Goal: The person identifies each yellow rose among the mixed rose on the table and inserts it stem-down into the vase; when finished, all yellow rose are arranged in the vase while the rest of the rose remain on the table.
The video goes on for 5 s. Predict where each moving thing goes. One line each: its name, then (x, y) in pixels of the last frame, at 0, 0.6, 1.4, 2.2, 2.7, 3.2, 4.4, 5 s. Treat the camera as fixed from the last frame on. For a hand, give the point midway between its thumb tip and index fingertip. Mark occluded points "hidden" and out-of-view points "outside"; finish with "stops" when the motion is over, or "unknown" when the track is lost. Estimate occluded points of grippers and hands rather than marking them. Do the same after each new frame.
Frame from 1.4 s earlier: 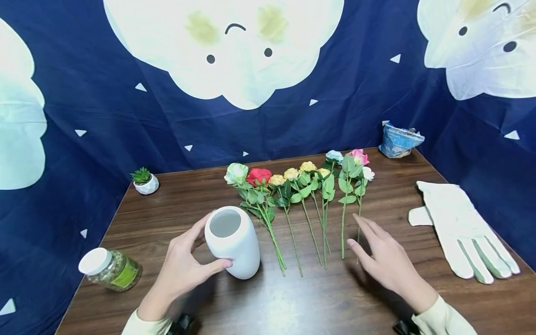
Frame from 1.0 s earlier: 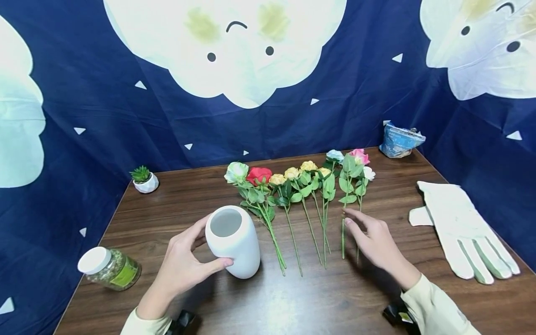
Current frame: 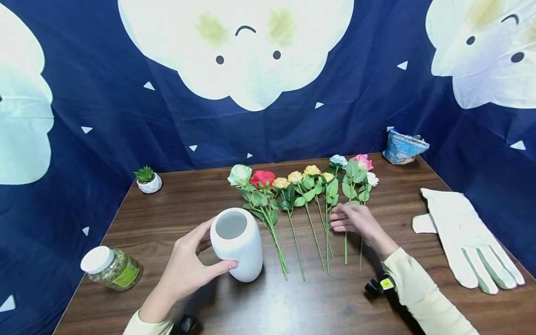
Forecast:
yellow rose: (327, 209) (327, 209) (327, 209) (333, 204) (336, 193) (342, 184) (361, 170) (358, 157)
right hand: (329, 209) (324, 215) (319, 218) (326, 212) (329, 205) (331, 196) (340, 186) (336, 176)

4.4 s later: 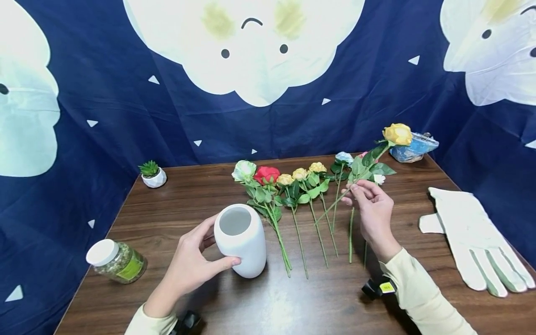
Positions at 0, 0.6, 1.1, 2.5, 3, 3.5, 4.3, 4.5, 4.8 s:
yellow rose: (368, 168) (366, 155) (353, 151) (325, 130) (293, 137) (265, 147) (219, 164) (218, 164) (214, 166)
right hand: (346, 185) (343, 174) (330, 166) (298, 151) (264, 170) (244, 180) (217, 196) stops

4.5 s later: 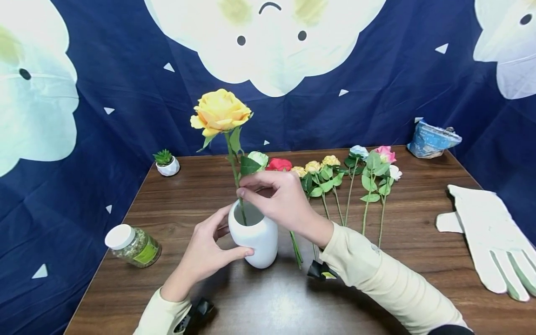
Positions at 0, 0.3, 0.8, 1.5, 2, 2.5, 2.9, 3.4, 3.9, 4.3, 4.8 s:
yellow rose: (232, 156) (228, 158) (222, 162) (238, 216) stops
right hand: (231, 190) (230, 190) (227, 191) (289, 174) (356, 158) (357, 163) (351, 171) (346, 178) (339, 187) (337, 190) (333, 196)

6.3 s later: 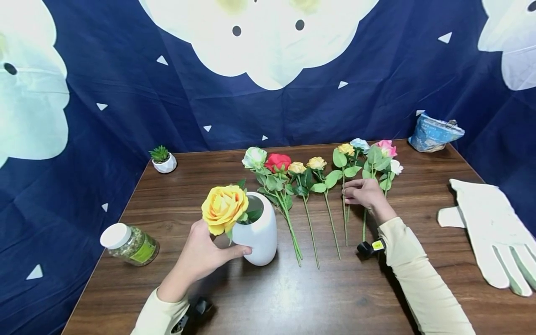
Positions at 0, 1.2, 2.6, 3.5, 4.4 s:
yellow rose: (343, 182) (365, 167) (398, 150) (405, 141) (408, 142)
right hand: (337, 188) (351, 172) (378, 153) (382, 146) (385, 144)

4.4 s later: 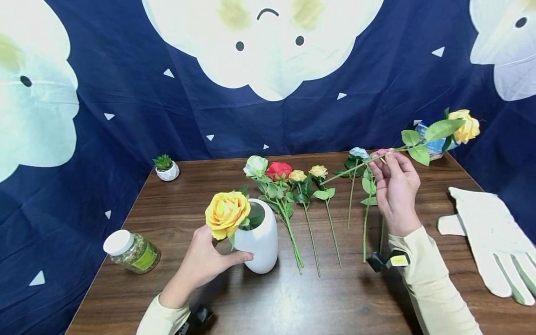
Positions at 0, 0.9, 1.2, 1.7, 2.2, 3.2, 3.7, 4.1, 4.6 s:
yellow rose: (405, 149) (402, 147) (400, 148) (391, 152) (385, 152) (368, 143) (341, 127) (327, 129) (304, 131)
right hand: (382, 151) (375, 152) (371, 154) (359, 160) (354, 163) (333, 157) (301, 152) (290, 156) (273, 169)

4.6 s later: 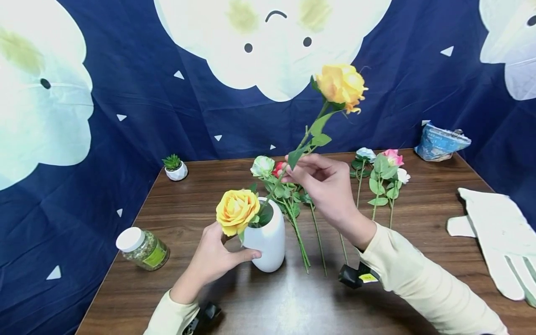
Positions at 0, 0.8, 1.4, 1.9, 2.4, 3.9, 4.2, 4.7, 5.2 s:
yellow rose: (312, 130) (276, 166) (264, 186) stops
right hand: (281, 167) (262, 192) (354, 168) (349, 177) (341, 191) (331, 207) (329, 209) stops

